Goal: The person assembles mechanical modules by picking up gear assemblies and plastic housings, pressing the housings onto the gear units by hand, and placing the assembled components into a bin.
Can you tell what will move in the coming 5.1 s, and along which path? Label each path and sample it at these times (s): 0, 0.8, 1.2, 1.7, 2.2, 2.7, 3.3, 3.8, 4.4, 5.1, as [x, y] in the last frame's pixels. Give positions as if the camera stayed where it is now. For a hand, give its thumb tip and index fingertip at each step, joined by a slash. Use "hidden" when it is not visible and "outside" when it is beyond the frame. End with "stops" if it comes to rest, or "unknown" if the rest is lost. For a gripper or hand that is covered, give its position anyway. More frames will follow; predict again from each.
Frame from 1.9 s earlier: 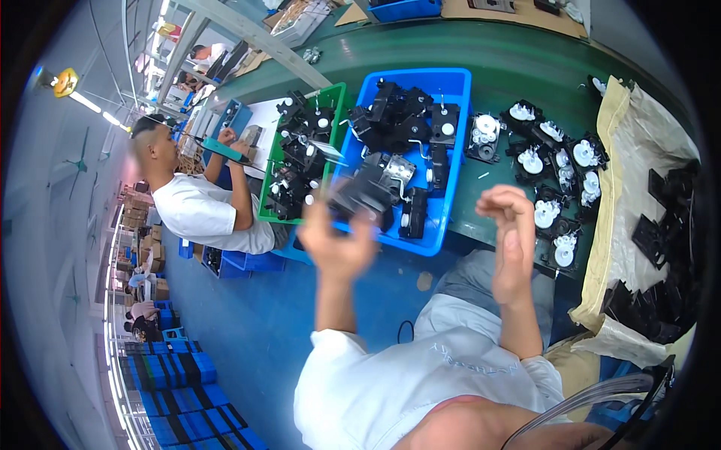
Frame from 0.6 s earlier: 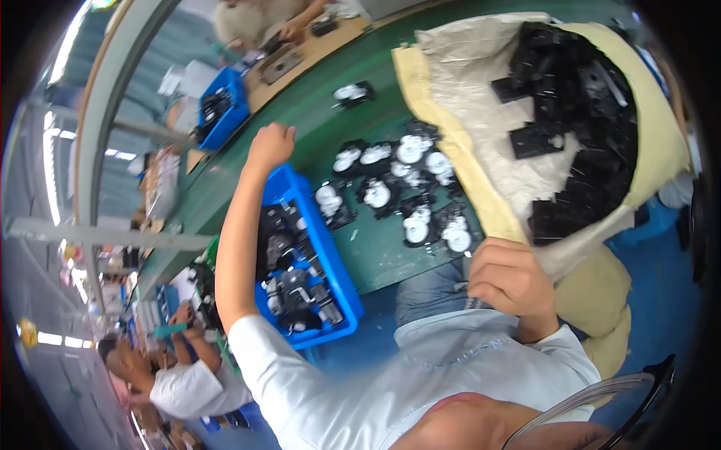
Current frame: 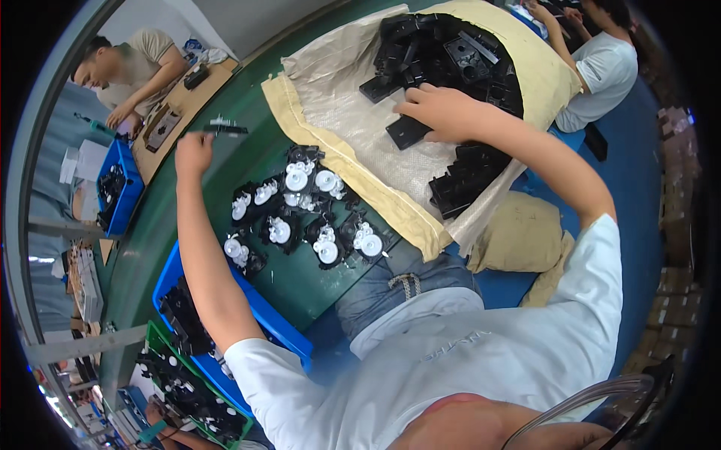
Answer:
gear assembly with white gears and metal crank: [225, 128] [317, 303] [324, 290] [330, 277] [341, 276] [342, 269] [298, 337] hidden hidden hidden
black plastic housing: [410, 128] [433, 164] [364, 237] [351, 250] [356, 247] [360, 243] [313, 300] hidden hidden hidden
gear assembly with white gears and metal crank: hidden hidden hidden hidden hidden hidden hidden hidden [270, 100] [220, 109]
left hand: [211, 136]/[206, 142] [266, 271]/[292, 265] [282, 280]/[304, 279] [285, 272]/[307, 268] [294, 263]/[315, 262] [309, 255]/[326, 251] [286, 322]/[294, 316] outside [224, 159]/[218, 153] [204, 120]/[198, 128]
right hand: [433, 130]/[410, 111] [444, 158]/[403, 151] [382, 231]/[353, 198] [366, 252]/[337, 219] unknown

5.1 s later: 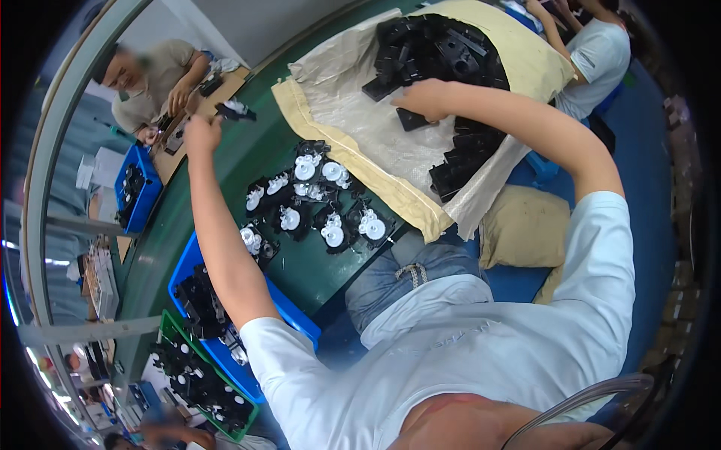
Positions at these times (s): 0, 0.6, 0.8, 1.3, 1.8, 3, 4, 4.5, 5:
gear assembly with white gears and metal crank: [234, 110] [281, 208] [311, 261] [328, 263] [319, 270] hidden [345, 243] [339, 240] [329, 246]
black plastic housing: [416, 115] [426, 136] [439, 144] [470, 174] [406, 253] [360, 233] [360, 226] [356, 228] [335, 224]
left hand: [220, 121]/[215, 129] [245, 208]/[253, 203] [266, 244]/[283, 236] [295, 253]/[311, 253] [280, 274]/[296, 271] unknown
right hand: [423, 108]/[406, 103] [418, 140]/[402, 132] [435, 147]/[412, 135] [463, 137]/[427, 136] [417, 221]/[379, 230] [371, 235]/[344, 210] [371, 223]/[346, 206] [371, 232]/[349, 211] [386, 239]/[349, 203]

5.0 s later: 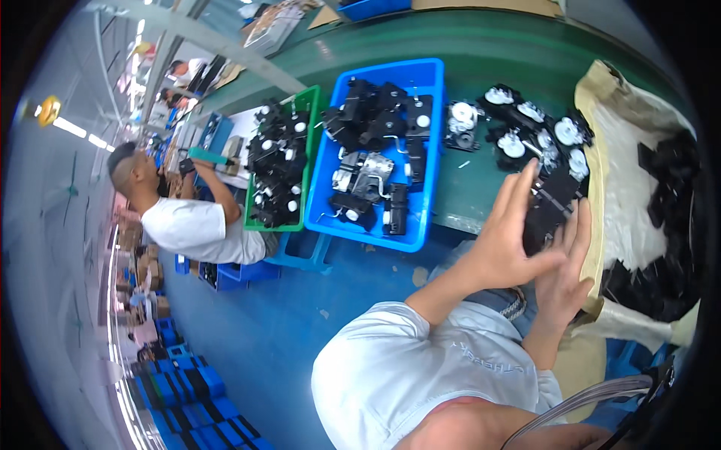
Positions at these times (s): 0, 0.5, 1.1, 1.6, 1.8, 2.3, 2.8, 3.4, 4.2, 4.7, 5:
gear assembly with white gears and metal crank: [544, 209] [247, 128] hidden hidden hidden hidden hidden hidden hidden hidden hidden
black plastic housing: [559, 200] [256, 122] hidden hidden hidden hidden hidden hidden hidden hidden hidden
gear assembly with white gears and metal crank: hidden hidden [575, 55] [575, 55] [559, 56] [608, 36] [646, 214] [569, 228] [590, 236] [588, 243] [566, 231]
black plastic housing: hidden hidden hidden hidden hidden [636, 284] [663, 273] [587, 242] [574, 233] [574, 233] [562, 232]
left hand: [557, 239]/[539, 169] [266, 135]/[251, 136] [280, 102]/[273, 108] [506, 61]/[502, 55] [505, 59]/[501, 56] [543, 4]/[523, 2] [553, 129]/[561, 146] [488, 168]/[497, 185] [530, 174]/[533, 190] [542, 181]/[545, 193] [542, 190]/[545, 198]
right hand: [577, 263]/[576, 201] [556, 274]/[533, 243] [594, 286]/[581, 274] [642, 290]/[648, 270] [663, 296]/[671, 278] [630, 316]/[636, 265] [652, 261]/[679, 238] [613, 235]/[598, 190] [596, 221]/[570, 179] [592, 217]/[569, 179] [572, 213]/[557, 181]

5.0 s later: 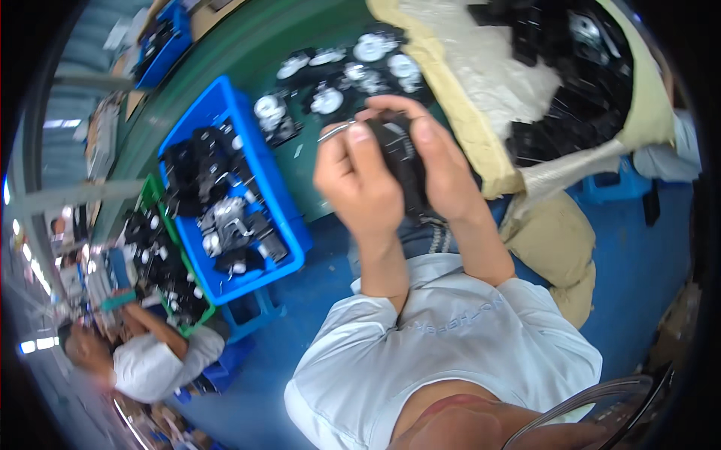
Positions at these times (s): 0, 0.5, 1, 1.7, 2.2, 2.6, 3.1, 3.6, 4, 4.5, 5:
gear assembly with white gears and metal crank: [392, 164] [327, 238] [254, 229] hidden hidden hidden hidden [256, 234] stops
black plastic housing: [408, 157] [356, 215] [264, 230] hidden hidden hidden hidden [258, 239] stops
gear assembly with white gears and metal crank: hidden hidden hidden outside outside outside outside outside [435, 102] [389, 154] [378, 153]
black plastic housing: hidden hidden [531, 143] [531, 143] [531, 143] [531, 143] [531, 143] [528, 158] [521, 110] [515, 63] [486, 107]
left hand: [360, 130]/[373, 134] [306, 212]/[324, 215] [239, 202]/[243, 217] [317, 19]/[314, 21] [371, 10]/[364, 7] [354, 3]/outside [328, 0]/[323, 3] outside [373, 113]/[371, 104] [340, 141]/[347, 138] [318, 134]/[337, 134]
right hand: [413, 125]/[377, 106] [365, 217]/[330, 165] [363, 246]/[337, 225] [547, 167]/[541, 152] [587, 177]/[584, 168] [576, 171]/[572, 162] [548, 132]/[541, 110] [546, 171]/[515, 143] [526, 123]/[509, 97] [547, 63]/[513, 38] [513, 118]/[497, 57]

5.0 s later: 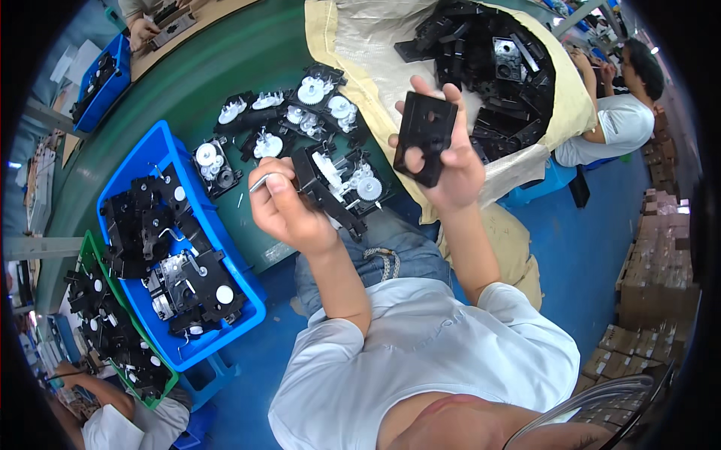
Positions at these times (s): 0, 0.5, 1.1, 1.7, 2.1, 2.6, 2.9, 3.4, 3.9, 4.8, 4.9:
gear assembly with white gears and metal crank: [329, 191] [340, 191] [345, 190] [354, 182] [321, 218] [148, 245] hidden hidden hidden hidden hidden
black plastic housing: [426, 137] [376, 173] [380, 175] [371, 175] [329, 206] [163, 243] hidden hidden hidden hidden hidden
gear assembly with white gears and metal crank: hidden hidden hidden hidden hidden outside outside outside outside [342, 189] [332, 196]
black plastic housing: [471, 153] [471, 153] [471, 153] [471, 153] [471, 153] [471, 153] [471, 153] [471, 153] [464, 153] [446, 147] [439, 139]
left hand: [274, 176]/[291, 175] [285, 164]/[308, 168] [300, 159]/[320, 161] [329, 157]/[335, 149] [347, 246]/[306, 202] [159, 256]/[145, 245] [202, 86]/[194, 90] [307, 40]/[302, 40] outside/[248, 3] [260, 172]/[284, 176] [254, 181]/[278, 181]
right hand: [451, 143]/[432, 91] [393, 195]/[360, 124] [397, 190]/[364, 123] [384, 173]/[351, 137] [382, 225]/[332, 180] [404, 246]/[376, 231] [446, 172]/[431, 152] [522, 155]/[519, 134] [464, 172]/[467, 143] [439, 180]/[445, 110] [427, 179]/[436, 116]

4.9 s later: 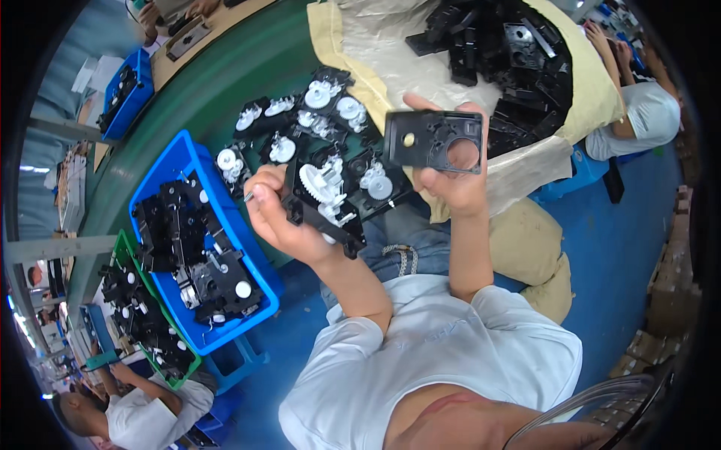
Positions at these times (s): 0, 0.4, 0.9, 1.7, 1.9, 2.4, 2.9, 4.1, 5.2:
gear assembly with white gears and metal crank: [323, 204] [328, 202] [340, 190] [343, 191] [343, 192] [364, 203] [372, 200] [167, 167] [163, 167]
black plastic housing: [434, 141] [383, 145] [369, 171] [361, 168] [362, 175] [376, 192] [380, 191] [173, 175] [166, 170]
left hand: [260, 190]/[282, 188] [266, 186]/[288, 185] [279, 175]/[303, 174] [290, 168]/[307, 165] [292, 167]/[309, 164] [334, 168]/[342, 165] [383, 232]/[353, 185] [165, 180]/[169, 159] [353, 59]/[345, 58]
right hand: [426, 181]/[436, 115] [413, 173]/[418, 132] [386, 205]/[379, 171] [383, 204]/[373, 181] [381, 207]/[369, 185] [423, 168]/[384, 126] [399, 163]/[368, 152] [424, 169]/[411, 168] [490, 154]/[466, 171]

